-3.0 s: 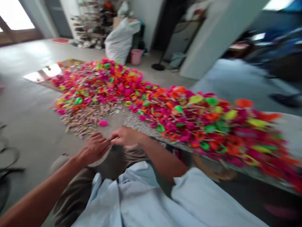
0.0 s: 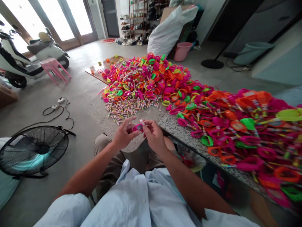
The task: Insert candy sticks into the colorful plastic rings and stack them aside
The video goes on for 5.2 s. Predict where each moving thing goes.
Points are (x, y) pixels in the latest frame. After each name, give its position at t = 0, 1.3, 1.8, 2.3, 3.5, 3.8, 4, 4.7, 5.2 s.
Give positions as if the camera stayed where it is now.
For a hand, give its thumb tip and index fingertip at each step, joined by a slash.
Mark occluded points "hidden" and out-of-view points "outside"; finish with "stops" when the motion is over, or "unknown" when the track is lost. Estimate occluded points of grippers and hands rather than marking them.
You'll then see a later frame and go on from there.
pink plastic ring: (137, 127) (138, 129) (139, 129) (140, 131) (145, 139) (146, 138) hidden hidden hidden
candy stick: (143, 124) (143, 127) (144, 127) (146, 129) (149, 139) hidden hidden hidden hidden
left hand: (141, 132)/(137, 119) (140, 130)/(140, 128) (142, 130)/(140, 128) (143, 133)/(144, 129) (146, 141)/(143, 142) (151, 141)/(154, 136) (142, 131)/(144, 119) (133, 134)/(135, 130) (126, 133)/(128, 130)
right hand: (143, 125)/(144, 124) (145, 128)/(142, 127) (146, 128)/(143, 130) (146, 130)/(146, 134) (149, 140)/(149, 143) (154, 139)/(156, 143) (206, 114)/(202, 119) (195, 92)/(192, 92) (148, 93)/(148, 92)

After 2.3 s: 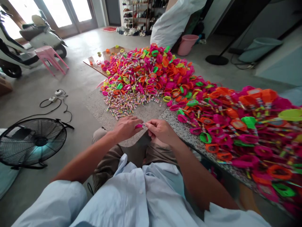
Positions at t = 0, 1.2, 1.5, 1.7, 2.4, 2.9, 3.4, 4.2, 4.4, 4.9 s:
pink plastic ring: (139, 126) (144, 134) (146, 133) hidden hidden hidden hidden hidden hidden hidden
pink plastic ring: hidden hidden hidden hidden hidden (148, 88) (122, 114) (110, 120) (109, 117) (118, 116)
candy stick: (145, 124) (147, 134) hidden hidden hidden hidden hidden hidden hidden hidden
left hand: (142, 128)/(143, 124) (145, 136)/(142, 136) (150, 136)/(153, 131) (141, 126)/(143, 114) (131, 129)/(133, 124) (125, 127)/(127, 124) (126, 116)/(124, 111) (107, 116)/(113, 124) (109, 120)/(115, 118) (120, 118)/(123, 122)
right hand: (145, 125)/(145, 129) (148, 135)/(148, 138) (153, 134)/(155, 138) (207, 111)/(203, 116) (198, 87)/(194, 88) (149, 87)/(148, 86) (128, 115)/(125, 112) (126, 119)/(125, 118) (125, 115)/(127, 117) (126, 118)/(128, 117)

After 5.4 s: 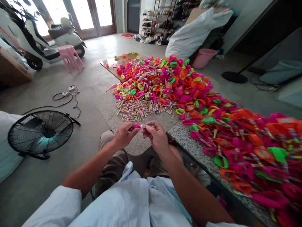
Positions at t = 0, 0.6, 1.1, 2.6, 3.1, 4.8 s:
pink plastic ring: (136, 127) (139, 130) (141, 133) (146, 138) (149, 137) hidden
candy stick: (144, 127) (148, 130) (149, 131) (153, 136) (158, 134) hidden
left hand: (139, 128)/(136, 131) (143, 132)/(139, 134) (145, 134)/(145, 132) (154, 140)/(148, 142) (156, 142)/(149, 140) (138, 123)/(139, 121)
right hand: (146, 126)/(147, 125) (146, 131)/(143, 128) (148, 133)/(144, 130) (152, 135)/(152, 136) (155, 134)/(154, 135) (228, 117)/(220, 118)

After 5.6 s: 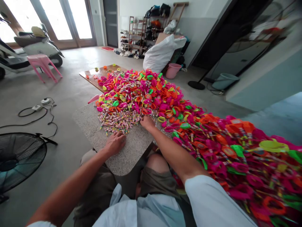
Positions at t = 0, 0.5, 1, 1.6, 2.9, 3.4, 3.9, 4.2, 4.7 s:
pink plastic ring: hidden (136, 111) (128, 116) (113, 145) (128, 139) (129, 152) (119, 155) (117, 154) (123, 156)
candy stick: hidden hidden hidden (123, 147) (136, 141) (138, 149) (136, 145) (132, 153) (134, 153)
left hand: (124, 143)/(127, 139) (123, 142)/(125, 138) (117, 135)/(118, 132) (115, 140)/(119, 140) (135, 147)/(134, 143) (131, 162)/(138, 142) (130, 160)/(127, 148) (128, 159)/(123, 153) (131, 162)/(130, 156)
right hand: (141, 119)/(142, 119) (135, 113)/(135, 113) (127, 122)/(126, 122) (125, 152)/(124, 150) (131, 145)/(131, 146) (134, 160)/(136, 157) (131, 153)/(131, 147) (132, 158)/(130, 152) (133, 155)/(129, 149)

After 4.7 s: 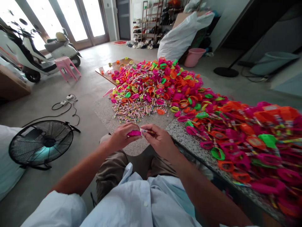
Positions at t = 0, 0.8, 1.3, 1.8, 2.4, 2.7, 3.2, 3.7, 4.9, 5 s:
pink plastic ring: (134, 133) (137, 134) (140, 134) (141, 137) hidden hidden hidden hidden hidden hidden
candy stick: (144, 131) (147, 132) (148, 133) (149, 137) hidden hidden hidden hidden hidden hidden
left hand: (141, 138)/(140, 133) (145, 137)/(145, 130) (147, 137)/(148, 133) (151, 140)/(148, 142) (145, 135)/(144, 126) (136, 137)/(137, 132) (137, 131)/(138, 128) (132, 131)/(133, 129) (124, 115)/(125, 113) (135, 116)/(136, 115)
right hand: (142, 132)/(140, 129) (146, 134)/(142, 132) (149, 135)/(147, 133) (152, 140)/(152, 138) (268, 112)/(259, 113) outside (154, 109)/(152, 108) (149, 116)/(149, 113) (159, 113)/(159, 113) (158, 115)/(158, 115)

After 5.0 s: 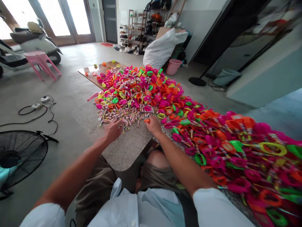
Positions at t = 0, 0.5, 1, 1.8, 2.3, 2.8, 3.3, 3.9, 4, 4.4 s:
orange plastic ring: (147, 121) (140, 130) (135, 134) (119, 137) (125, 141) (127, 144) (129, 148) (131, 147) (131, 146) (136, 149)
candy stick: hidden hidden hidden (153, 118) (135, 136) (139, 141) (139, 146) (142, 146) (143, 144) (145, 149)
left hand: (122, 126)/(124, 124) (139, 130)/(141, 128) (138, 135)/(134, 135) (119, 141)/(121, 138) (132, 144)/(129, 144) (135, 149)/(128, 148) (137, 153)/(134, 146) (140, 151)/(134, 151) (140, 150)/(136, 150) (145, 152)/(140, 152)
right hand: (146, 122)/(146, 122) (142, 130)/(139, 130) (134, 132)/(132, 131) (150, 120)/(151, 122) (136, 137)/(136, 135) (138, 144)/(134, 142) (142, 149)/(135, 150) (141, 150)/(135, 147) (140, 147)/(137, 143) (144, 149)/(143, 147)

